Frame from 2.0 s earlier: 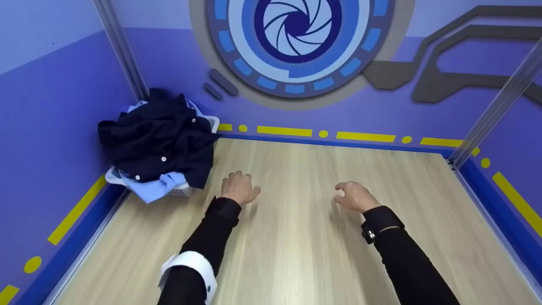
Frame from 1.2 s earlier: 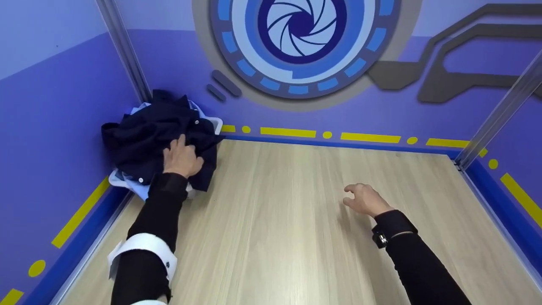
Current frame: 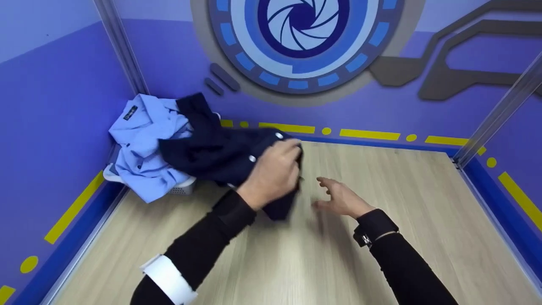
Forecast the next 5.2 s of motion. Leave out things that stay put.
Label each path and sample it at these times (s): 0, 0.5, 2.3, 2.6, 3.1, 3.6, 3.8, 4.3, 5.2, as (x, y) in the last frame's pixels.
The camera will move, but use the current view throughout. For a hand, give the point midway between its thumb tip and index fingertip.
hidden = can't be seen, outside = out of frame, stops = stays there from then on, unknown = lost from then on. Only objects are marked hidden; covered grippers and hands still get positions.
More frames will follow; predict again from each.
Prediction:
navy button-up shirt: (229, 155) (269, 189) (293, 240) (291, 243) (292, 246) (294, 238) (296, 238) (305, 256) (301, 226)
left hand: (299, 160) (331, 185) (300, 199) (291, 211) (294, 209) (302, 182) (305, 183) (350, 244) (305, 177)
right hand: (318, 194) (323, 190) (359, 225) (365, 235) (351, 244) (344, 231) (349, 220) (343, 189) (349, 175)

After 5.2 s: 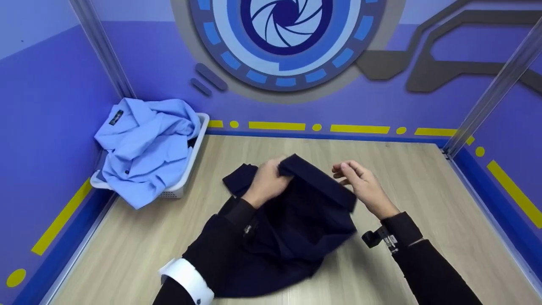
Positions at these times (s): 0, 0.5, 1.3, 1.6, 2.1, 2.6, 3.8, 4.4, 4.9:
navy button-up shirt: (292, 225) (283, 212) (306, 216) (303, 217) (303, 221) (302, 221) (315, 208) (312, 226) (310, 223)
left hand: (295, 175) (280, 151) (269, 179) (244, 146) (254, 187) unknown
right hand: (339, 171) (323, 211) (355, 181) (360, 195) unknown

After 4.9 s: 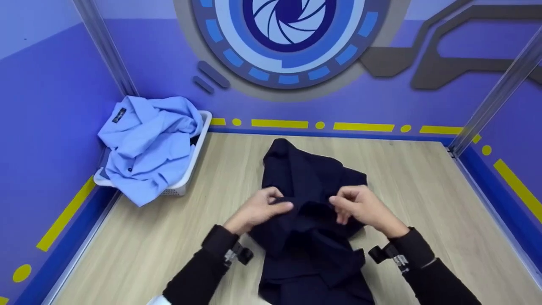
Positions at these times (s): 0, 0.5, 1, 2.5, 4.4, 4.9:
navy button-up shirt: (312, 222) (307, 217) (313, 226) (311, 212) (305, 223) (300, 223)
left hand: (290, 206) (260, 192) (313, 217) (301, 268) (238, 296) (265, 274)
right hand: (334, 210) (322, 257) (332, 216) (363, 218) (373, 244) (365, 224)

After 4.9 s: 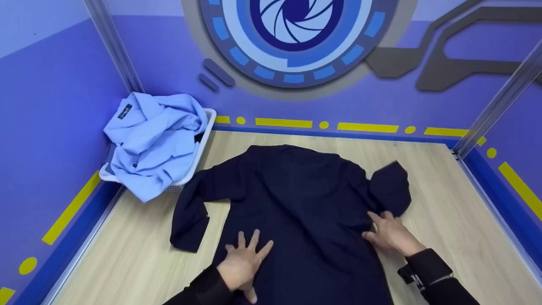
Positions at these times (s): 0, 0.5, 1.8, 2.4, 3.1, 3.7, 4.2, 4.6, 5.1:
navy button-up shirt: (303, 222) (304, 220) (307, 216) (305, 217) (308, 216) (308, 211) (307, 216) stops
left hand: (268, 272) (270, 270) (218, 200) (200, 206) (283, 201) (308, 246) (264, 214) (264, 211) (247, 206)
right hand: (368, 225) (386, 213) (354, 219) (354, 219) (334, 219) (301, 240) (322, 215) (329, 227) (333, 241)

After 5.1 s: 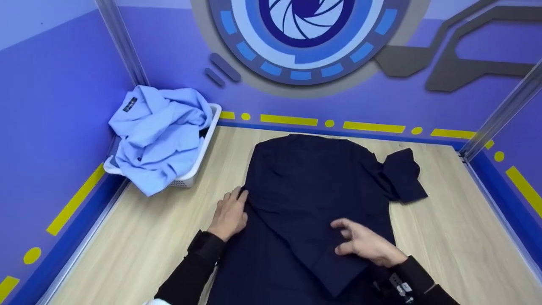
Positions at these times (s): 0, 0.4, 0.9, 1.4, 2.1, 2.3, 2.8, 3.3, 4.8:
navy button-up shirt: (312, 216) (311, 215) (310, 214) (314, 215) (325, 216) (331, 215) stops
left hand: (251, 203) (253, 197) (238, 181) (245, 210) (262, 248) (280, 263) unknown
right hand: (336, 241) (350, 199) (352, 191) (380, 186) (425, 139) (431, 124) (419, 135) (408, 146) (364, 249)

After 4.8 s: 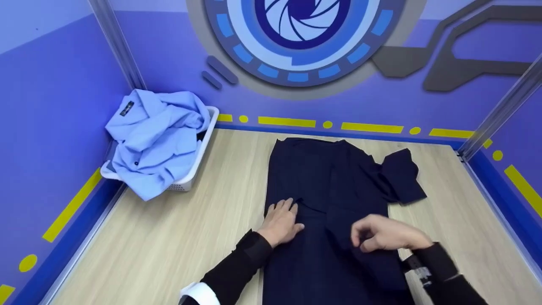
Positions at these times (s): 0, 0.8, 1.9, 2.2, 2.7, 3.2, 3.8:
left hand: (304, 216) (309, 212) (285, 253) (288, 251) (290, 248) (285, 246) (280, 251)
right hand: (364, 251) (335, 240) (341, 201) (330, 191) (327, 188) (337, 181) (339, 201)

